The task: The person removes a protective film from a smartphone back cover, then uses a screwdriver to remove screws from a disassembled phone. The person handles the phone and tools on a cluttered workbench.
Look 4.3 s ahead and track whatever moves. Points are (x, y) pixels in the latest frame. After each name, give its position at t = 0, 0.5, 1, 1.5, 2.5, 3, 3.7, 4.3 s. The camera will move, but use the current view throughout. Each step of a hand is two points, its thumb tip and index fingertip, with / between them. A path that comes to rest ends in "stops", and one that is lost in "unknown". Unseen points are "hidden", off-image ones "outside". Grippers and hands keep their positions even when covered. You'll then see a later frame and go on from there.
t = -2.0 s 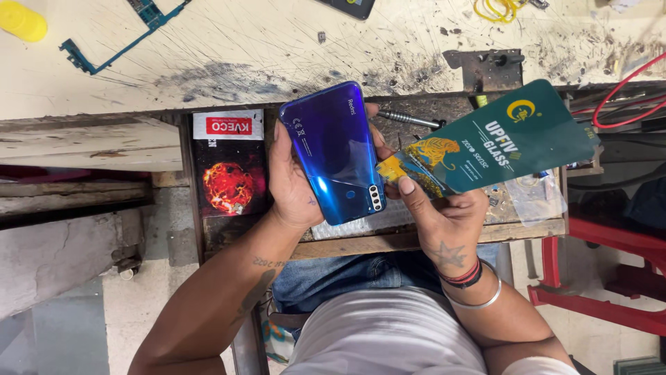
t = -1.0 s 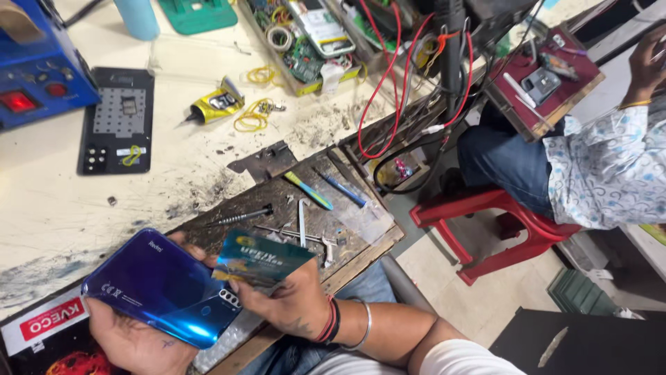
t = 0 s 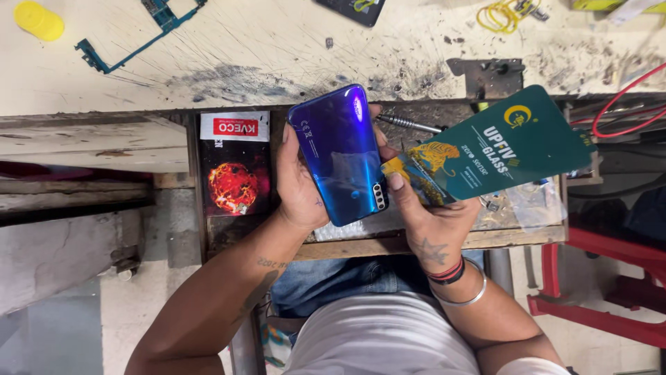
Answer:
green UPFIV glass protector card: (492, 149) (477, 178) (450, 199) (468, 174) (477, 151) (475, 141) (475, 146) (470, 151)
right hand: (394, 177)/(405, 163) (390, 182)/(405, 170) (386, 185)/(395, 176) (387, 179)/(399, 167) (384, 172)/(401, 160) (386, 169)/(398, 154) (385, 168)/(395, 157) (385, 167)/(393, 157)

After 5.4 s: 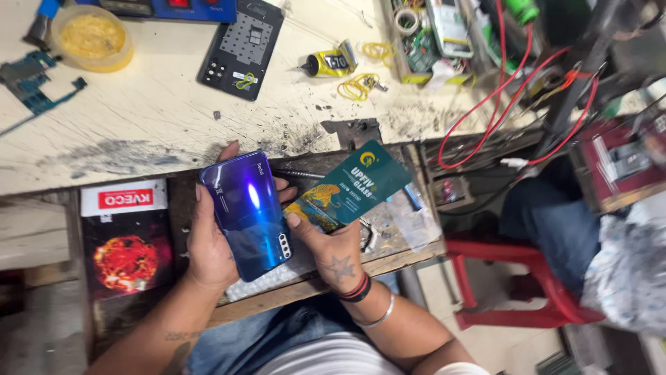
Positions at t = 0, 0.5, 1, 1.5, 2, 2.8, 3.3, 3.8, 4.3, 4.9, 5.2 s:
blue Redmi smartphone: (248, 215) (253, 213) (257, 218) (259, 220) (261, 220) (260, 222) (262, 221) (259, 224) (319, 291) outside outside
green UPFIV glass protector card: (351, 190) (358, 179) (363, 176) (365, 179) (369, 179) (361, 177) (361, 176) (392, 176) (458, 192) (435, 272) (456, 314)
left hand: (193, 186)/(241, 148) (200, 181)/(248, 150) (207, 186)/(257, 158) (213, 187)/(259, 161) (217, 189)/(261, 165) (215, 186)/(259, 163) (220, 187)/(260, 162) (213, 199)/(259, 164) (279, 252)/(328, 227) (319, 337)/(373, 344) (320, 343)/(374, 350)
right hand: (292, 217)/(305, 203) (292, 208)/(305, 195) (292, 203)/(304, 190) (295, 203)/(305, 192) (295, 202)/(305, 193) (294, 203)/(303, 195) (297, 198)/(304, 194) (323, 202)/(324, 193) (375, 229)/(377, 218) (368, 314)/(367, 296) (370, 323)/(370, 310)

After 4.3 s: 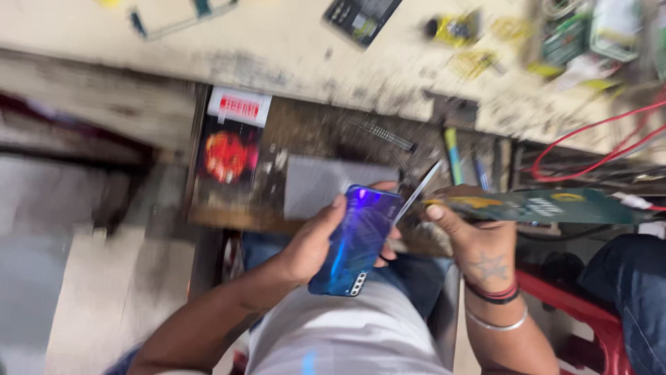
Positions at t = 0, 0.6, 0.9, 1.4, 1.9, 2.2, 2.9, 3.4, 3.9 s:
blue Redmi smartphone: (356, 242) (350, 319) (349, 323) (348, 333) (347, 338) (346, 339) (347, 342) stops
green UPFIV glass protector card: (536, 206) (460, 281) (462, 326) (450, 362) (446, 340) (444, 325) (441, 290) (432, 286) (423, 289)
left hand: (334, 194)/(386, 192) (342, 277)/(386, 308) (341, 282)/(385, 314) (343, 293)/(383, 323) (339, 296)/(379, 329) (338, 298)/(378, 330) (339, 301)/(378, 333) (338, 305)/(377, 321) (337, 307)/(374, 327)
right hand: (430, 211)/(437, 202) (392, 280)/(397, 265) (390, 288)/(395, 277) (393, 303)/(387, 290) (375, 296)/(377, 288) (373, 296)/(375, 287) (378, 301)/(382, 287) (379, 306)/(382, 291) (379, 310)/(383, 287)

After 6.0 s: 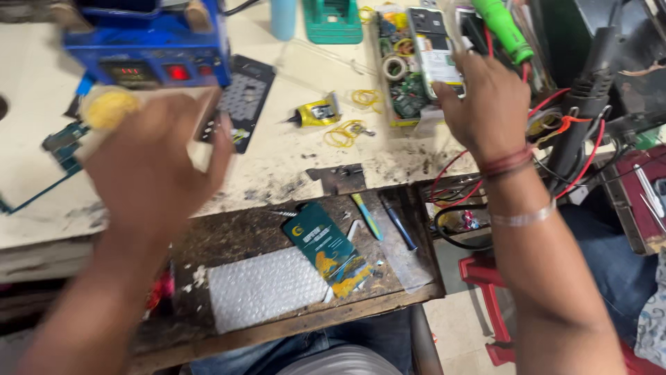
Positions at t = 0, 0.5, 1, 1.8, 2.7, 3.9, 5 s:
opened phone with exposed battery: (435, 52) (419, 102) (402, 152) (280, 286) (280, 284) (274, 287) (267, 284)
silver precision screwdriver: (281, 214) (281, 214) (281, 214) (281, 214) (293, 217) (266, 284) (241, 270)
left hand: (217, 122)/(206, 89) (275, 268)/(272, 248) (261, 267)/(261, 252) (265, 337)/(258, 261) (260, 321)/(257, 263) (238, 283)/(236, 253) (238, 279)/(240, 254)

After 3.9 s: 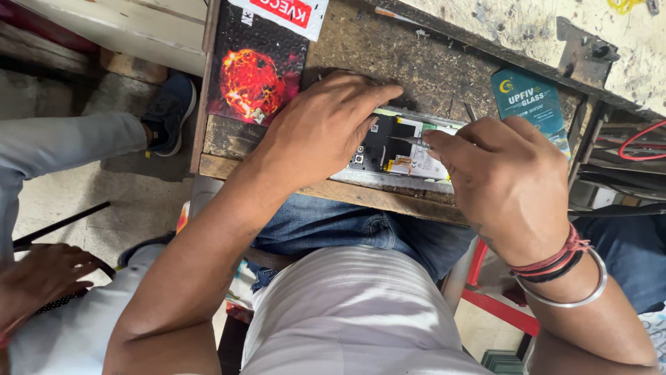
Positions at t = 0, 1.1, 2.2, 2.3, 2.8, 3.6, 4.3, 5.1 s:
opened phone with exposed battery: (401, 149) (388, 143) (402, 149) (403, 148) (407, 147) (398, 143) (406, 145) (406, 145)
silver precision screwdriver: (416, 141) (392, 110) (406, 123) (416, 133) (478, 167) (481, 161) (487, 156) (490, 156)
left hand: (368, 124)/(394, 85) (367, 121)/(388, 90) (376, 151)/(386, 116) (375, 150)/(385, 120) (383, 141)/(382, 136) (352, 137)/(365, 121) outside outside
right hand: (446, 154)/(425, 138) (415, 152)/(419, 138) (457, 153)/(425, 129) (458, 148)/(433, 132) (481, 177)/(487, 159) (490, 170)/(505, 160) (500, 167)/(513, 156) (500, 169)/(515, 157)

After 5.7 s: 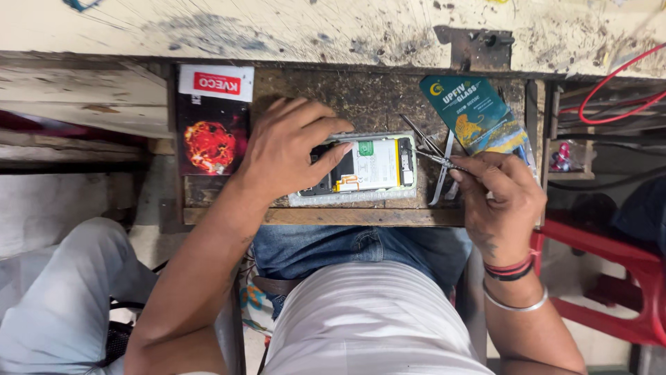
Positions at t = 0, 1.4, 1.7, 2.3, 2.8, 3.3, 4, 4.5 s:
silver precision screwdriver: (445, 162) (413, 144) (418, 147) (417, 144) (425, 146) (425, 148) (423, 139) (434, 145)
right hand: (455, 170)/(461, 158) (430, 158)/(432, 147) (449, 161)/(424, 152) (451, 153)/(434, 142) (443, 149)/(437, 140) (448, 154)/(438, 145) (440, 161)/(427, 150) (454, 168)/(431, 157)

